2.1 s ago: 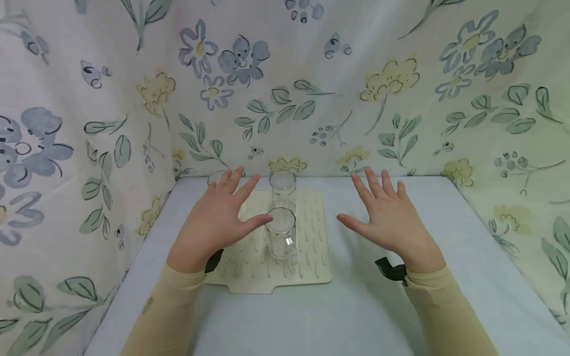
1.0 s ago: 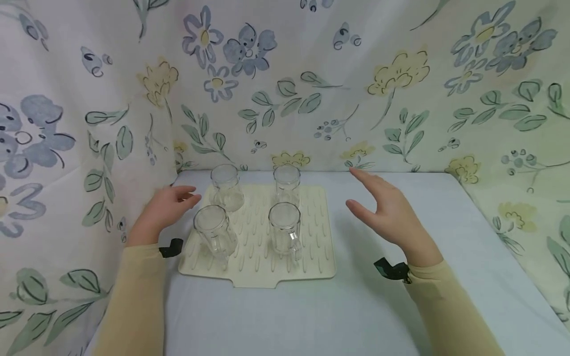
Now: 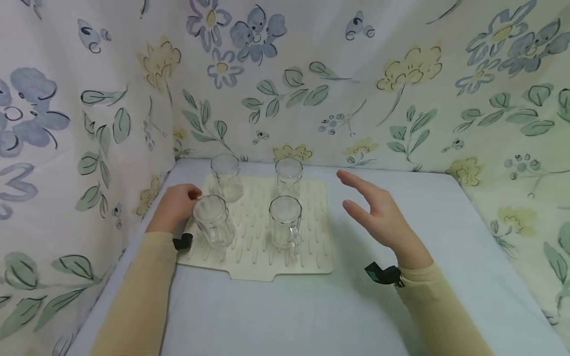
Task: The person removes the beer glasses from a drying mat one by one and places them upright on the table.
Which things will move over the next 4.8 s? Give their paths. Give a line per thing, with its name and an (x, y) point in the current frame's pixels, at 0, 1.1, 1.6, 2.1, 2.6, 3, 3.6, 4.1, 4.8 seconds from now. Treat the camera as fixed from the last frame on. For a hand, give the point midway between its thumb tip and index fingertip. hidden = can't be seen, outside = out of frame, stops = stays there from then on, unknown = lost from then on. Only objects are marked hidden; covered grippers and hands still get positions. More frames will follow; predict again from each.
clear glass beer mug: (285, 222) (285, 222) (284, 221) (284, 222) (284, 222) (288, 220) (297, 212) (310, 207) (320, 204)
left hand: (198, 197) (196, 197) (196, 197) (196, 198) (197, 198) (197, 199) (197, 201) (194, 199) (176, 169)
right hand: (341, 188) (287, 210) (282, 215) (283, 216) (283, 217) (287, 213) (297, 207) (311, 202) (321, 197)

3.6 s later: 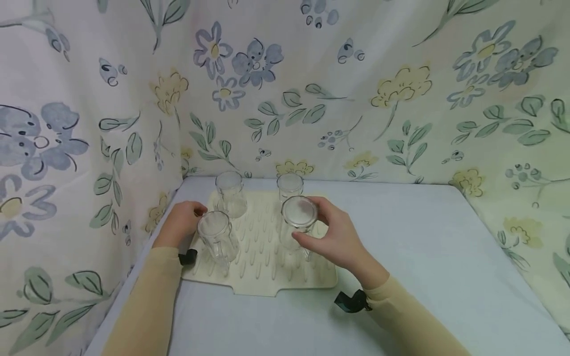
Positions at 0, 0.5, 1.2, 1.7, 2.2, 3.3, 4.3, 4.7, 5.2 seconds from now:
clear glass beer mug: (297, 223) (310, 219) (319, 216) (319, 216) (320, 217) (316, 216) (316, 210) (322, 202) (323, 193)
left hand: (203, 215) (201, 213) (183, 185) (209, 181) (271, 193) (319, 216) (318, 211) (314, 206) (311, 202)
right hand: (296, 219) (308, 213) (317, 208) (317, 209) (317, 211) (313, 218) (320, 210) (350, 195) (375, 182)

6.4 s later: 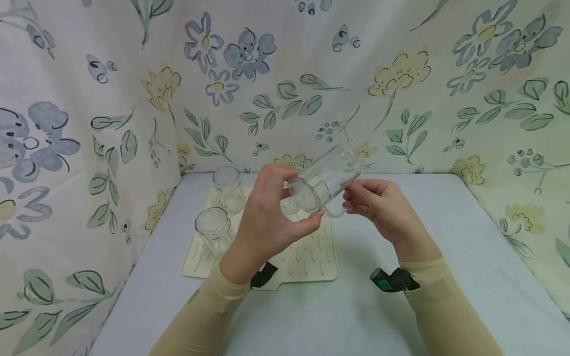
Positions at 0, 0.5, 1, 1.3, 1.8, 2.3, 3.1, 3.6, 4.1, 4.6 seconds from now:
clear glass beer mug: (326, 180) (332, 175) (349, 164) (366, 157) (392, 150) (405, 155) (371, 182) (368, 186) (365, 188) (363, 190)
left hand: (310, 196) (310, 194) (305, 187) (300, 184) (298, 182) (297, 181) (274, 168) (219, 150) (170, 144) (170, 156)
right hand: (347, 190) (356, 187) (370, 177) (391, 170) (421, 161) (427, 164) (385, 188) (382, 191) (379, 193) (375, 196)

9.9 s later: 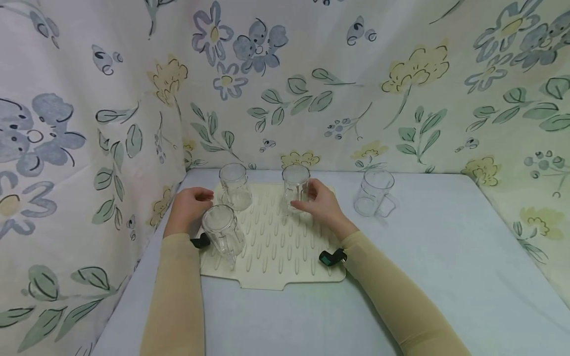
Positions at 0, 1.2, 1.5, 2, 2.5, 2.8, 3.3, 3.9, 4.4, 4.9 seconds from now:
clear glass beer mug: (296, 189) (316, 173) (329, 178) (346, 183) (353, 182) (354, 181) (349, 185) (335, 192) (330, 198) (326, 203)
left hand: (209, 199) (209, 198) (209, 199) (209, 199) (194, 183) (188, 164) (219, 158) (295, 183) (323, 197) (324, 199)
right hand: (297, 194) (315, 181) (329, 185) (345, 192) (352, 190) (353, 190) (347, 196) (336, 202) (329, 208) (322, 215)

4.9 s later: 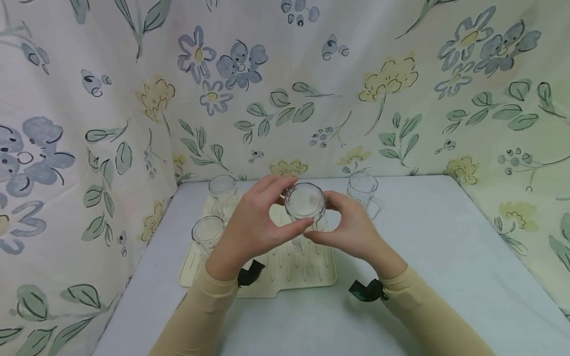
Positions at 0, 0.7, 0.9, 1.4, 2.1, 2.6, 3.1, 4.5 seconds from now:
clear glass beer mug: (307, 206) (308, 206) (315, 206) (327, 203) (321, 188) (315, 179) (320, 176) (362, 158)
left hand: (305, 202) (305, 205) (304, 205) (305, 200) (298, 195) (293, 191) (295, 195) (282, 187)
right hand: (307, 219) (312, 214) (318, 212) (332, 200) (344, 185) (342, 188) (339, 195) (389, 178)

